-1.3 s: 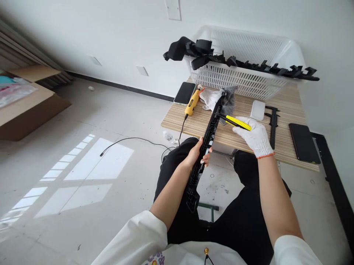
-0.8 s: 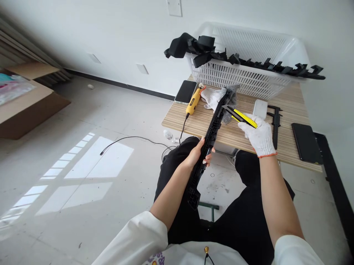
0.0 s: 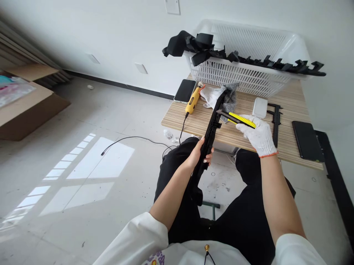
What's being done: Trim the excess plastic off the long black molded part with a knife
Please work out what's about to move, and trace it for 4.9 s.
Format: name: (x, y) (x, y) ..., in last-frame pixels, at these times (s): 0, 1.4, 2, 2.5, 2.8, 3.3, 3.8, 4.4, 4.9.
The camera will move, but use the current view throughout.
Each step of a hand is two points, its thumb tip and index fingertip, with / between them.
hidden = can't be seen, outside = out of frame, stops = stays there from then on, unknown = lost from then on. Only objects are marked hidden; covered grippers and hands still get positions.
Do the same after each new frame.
yellow and black utility knife: (238, 119) (234, 124) (237, 121) (234, 124) (238, 120) (236, 123) (235, 126) stops
right hand: (237, 125)/(239, 117) (234, 129)/(235, 122) (235, 129)/(236, 122) (235, 129)/(235, 121) (235, 128)/(236, 121) (235, 129)/(236, 122) (234, 133)/(235, 125) stops

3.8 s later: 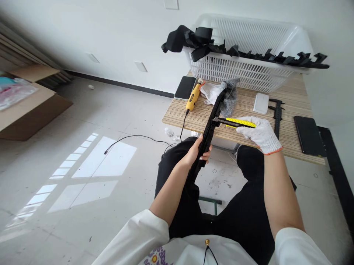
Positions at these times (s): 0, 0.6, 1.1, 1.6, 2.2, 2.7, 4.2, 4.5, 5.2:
long black molded plastic part: (206, 140) (203, 139) (202, 141) (201, 140) (204, 141) (206, 140) (215, 132) stops
yellow and black utility knife: (236, 122) (237, 124) (237, 124) (235, 126) (232, 128) (228, 127) (235, 130) (237, 129) (234, 157)
left hand: (202, 132)/(209, 149) (199, 131)/(208, 147) (199, 132)/(208, 146) (199, 131)/(207, 146) (202, 132)/(210, 146) (204, 132)/(213, 146) (213, 145)/(222, 142) (208, 140)/(221, 143) (214, 180)/(213, 159)
right hand: (235, 129)/(235, 121) (237, 130)/(237, 123) (236, 130)/(237, 122) (234, 131)/(236, 123) (232, 133)/(233, 123) (229, 132)/(231, 122) (236, 136)/(236, 127) (238, 134)/(239, 125) (235, 162)/(234, 150)

